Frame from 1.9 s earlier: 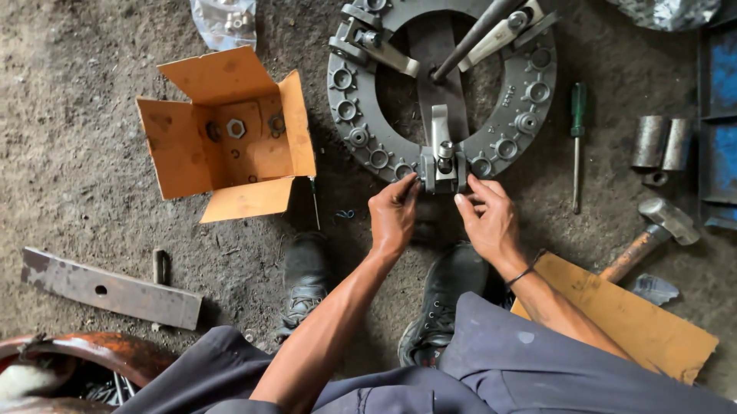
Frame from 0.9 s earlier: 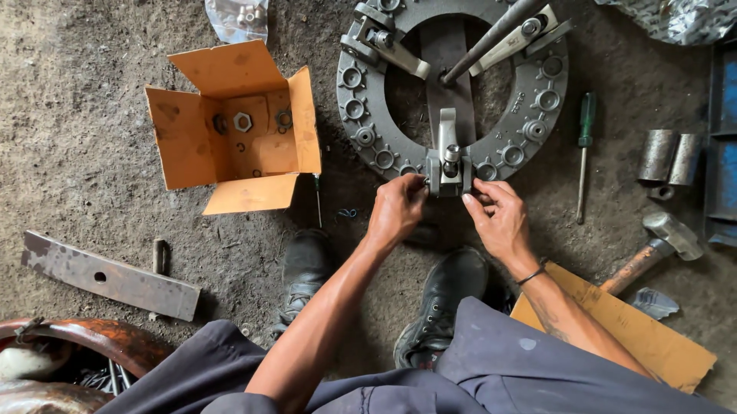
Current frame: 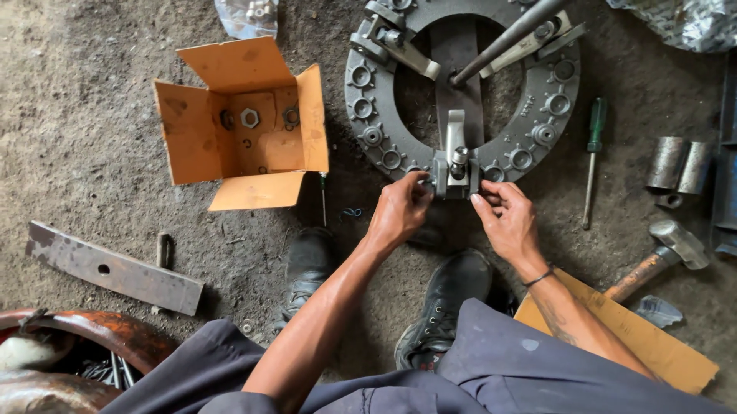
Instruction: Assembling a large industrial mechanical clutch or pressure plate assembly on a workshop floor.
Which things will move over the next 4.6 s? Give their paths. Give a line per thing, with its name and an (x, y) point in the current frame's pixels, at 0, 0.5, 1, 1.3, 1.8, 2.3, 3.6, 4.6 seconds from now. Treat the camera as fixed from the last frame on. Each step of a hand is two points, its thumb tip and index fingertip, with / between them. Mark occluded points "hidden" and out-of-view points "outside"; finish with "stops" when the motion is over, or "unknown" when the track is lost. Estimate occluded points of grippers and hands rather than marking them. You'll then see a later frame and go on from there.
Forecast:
orange cardboard box: (246, 127) (246, 127) (246, 127) (246, 127) (240, 110) (226, 107) (251, 126) (251, 126)
left hand: (425, 195)/(425, 175) (267, 137)/(272, 122) (238, 132)/(239, 126) (168, 105)/(170, 98) (167, 121)/(142, 111) (166, 126)/(166, 120) (228, 134)/(229, 127) (423, 203)/(424, 194)
right hand: (475, 198)/(481, 185) (489, 188)/(493, 171) (504, 156)/(509, 151) (480, 146)/(485, 137) (418, 142)/(422, 134) (389, 144)/(390, 134) (409, 154)/(405, 138) (435, 205)/(434, 191)

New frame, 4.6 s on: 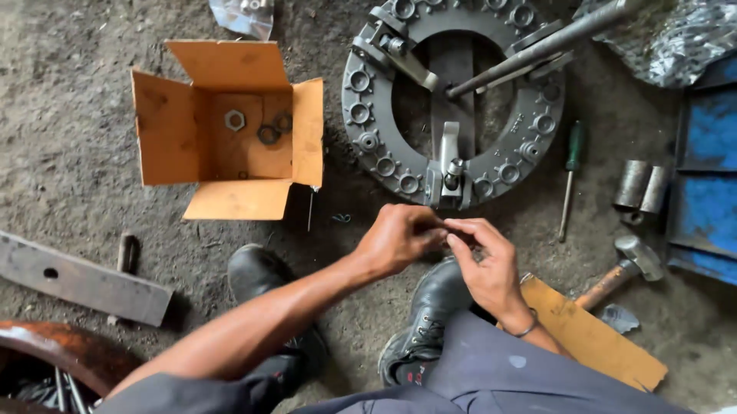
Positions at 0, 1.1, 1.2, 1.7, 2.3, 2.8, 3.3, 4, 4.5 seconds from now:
small black circlip: hidden (431, 213) (432, 213) (427, 198) (425, 194) (423, 194) (423, 192) (421, 191) hidden
left hand: (440, 235)/(438, 225) (424, 223)/(425, 206) (425, 223)/(426, 205) (425, 206)/(424, 190) (421, 203)/(425, 186) stops
right hand: (452, 238)/(451, 224) (436, 217)/(439, 218) (437, 217)/(440, 218) (449, 211)/(450, 208) (435, 212)/(436, 199) (428, 207)/(428, 195) (428, 209)/(427, 194) (433, 210)/(429, 192) (429, 210)/(423, 193)

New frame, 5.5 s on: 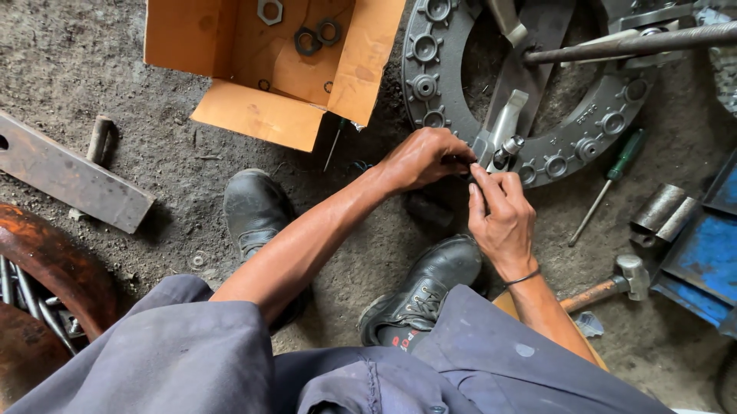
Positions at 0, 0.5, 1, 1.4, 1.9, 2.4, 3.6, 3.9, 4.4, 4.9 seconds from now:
dark hollow steel cylinder: (428, 210) (428, 210) (418, 205) (449, 212) (500, 168) (488, 168) (478, 170) (481, 171) (481, 169) (465, 139)
left hand: (466, 171)/(471, 155) (466, 171)/(471, 157) (461, 173)/(468, 157) (460, 175)/(468, 160) (454, 170)/(461, 156) (447, 166)/(460, 152) (453, 178)/(466, 136) (439, 187)/(470, 133) (450, 185)/(476, 144) (449, 182)/(461, 156)
right hand: (474, 188)/(474, 166) (477, 185)/(474, 167) (418, 222)/(427, 193) (431, 224)/(447, 200) (486, 179)/(514, 159) (470, 181)/(498, 157) (455, 181)/(484, 157) (457, 180)/(484, 156) (454, 187)/(498, 144) (446, 122)/(464, 57)

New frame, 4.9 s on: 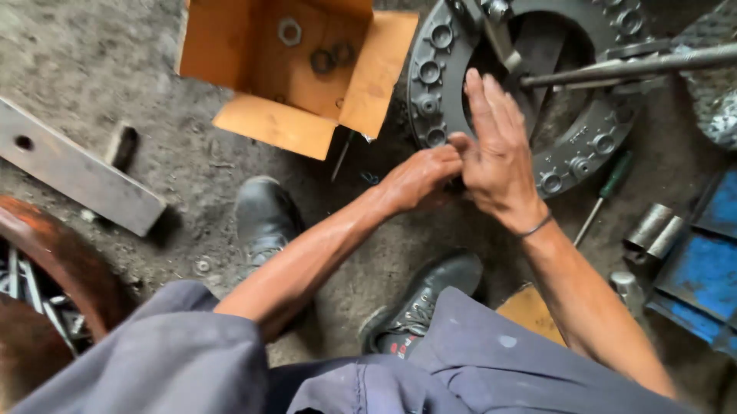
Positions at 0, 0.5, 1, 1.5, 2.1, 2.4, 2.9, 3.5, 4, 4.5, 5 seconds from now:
dark hollow steel cylinder: (472, 148) (459, 119) (478, 153) (477, 154) (477, 161) (469, 165) (449, 155) (447, 225) stops
left hand: (459, 190)/(471, 165) (450, 150)/(455, 103) (465, 176)/(474, 137) (465, 176)/(476, 137) (463, 180)/(469, 151) (455, 181)/(462, 156) (444, 183)/(443, 149) (460, 199)/(461, 187) (486, 173)/(478, 172) (486, 176)/(488, 169) (484, 175)/(487, 171)
right hand: (460, 130)/(478, 71) (602, 160)/(601, 126) (578, 166)/(575, 134) (576, 173)/(572, 139) (526, 151)/(521, 47) (498, 122)/(494, 73) (557, 185)/(557, 171) (531, 191)/(532, 182) (529, 187)/(523, 189) stops

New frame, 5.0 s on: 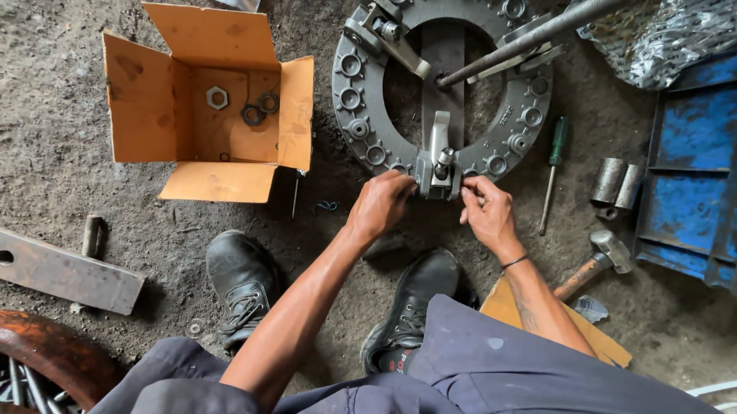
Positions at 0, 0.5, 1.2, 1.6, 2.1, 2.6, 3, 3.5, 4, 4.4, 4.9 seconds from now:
grey clutch pressure plate with three levers: (442, 83) (442, 83) (442, 83) (442, 83) (442, 83) (442, 83) (442, 83) (442, 83) (428, 88) stops
left hand: (410, 190)/(412, 184) (409, 190)/(408, 186) (401, 191)/(406, 186) (400, 190)/(405, 187) (399, 189)/(402, 189) (397, 187)/(400, 188) (399, 180)/(391, 177) (378, 123)/(341, 85) (380, 107)/(343, 73) (383, 106)/(341, 70) (377, 106)/(340, 64)
right hand: (462, 191)/(460, 189) (461, 190)/(459, 189) (461, 185)/(462, 181) (461, 184)/(461, 182) (458, 186)/(458, 184) (457, 186)/(458, 183) (461, 182)/(461, 183) (527, 109)/(560, 89) (502, 74)/(560, 38) (512, 75)/(556, 36) (508, 81)/(562, 50)

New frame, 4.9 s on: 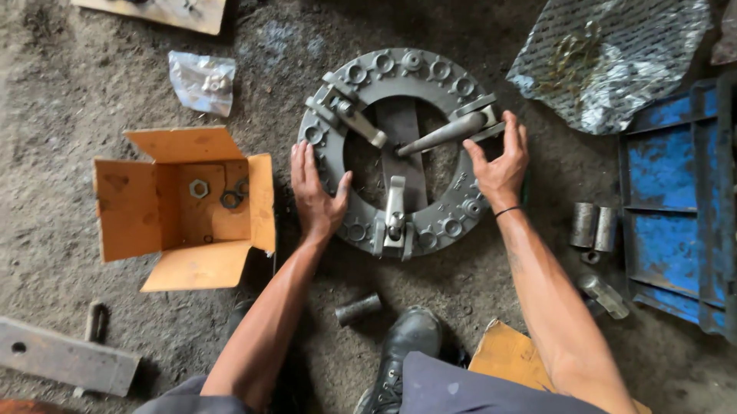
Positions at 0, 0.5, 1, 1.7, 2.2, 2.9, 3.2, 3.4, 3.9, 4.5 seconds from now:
orange cardboard box: (192, 205) (192, 205) (192, 205) (192, 205) (192, 205) (192, 205) (192, 205) (192, 205) (171, 209) (89, 185)
dark hollow steel cylinder: (358, 309) (358, 309) (358, 309) (356, 313) (479, 298) stops
small thin screwdriver: (274, 269) (274, 269) (274, 269) (274, 269) (274, 269) (237, 324) hidden hidden hidden hidden
left hand: (348, 177)/(308, 147) (347, 175)/(308, 148) (345, 171)/(306, 144) (321, 146)/(307, 102) (192, 237)/(173, 218) (149, 279)/(129, 260) (208, 273)/(195, 243) (220, 262)/(216, 227) (208, 283)/(200, 265) (108, 249)/(103, 243)
right hand: (465, 142)/(507, 111) (465, 141)/(503, 108) (463, 136)/(503, 104) (365, 323)/(365, 306) (352, 299)/(352, 284) (256, 320)/(227, 316) (523, 277)/(514, 268) outside (595, 259)/(640, 248) (517, 258)/(534, 252)

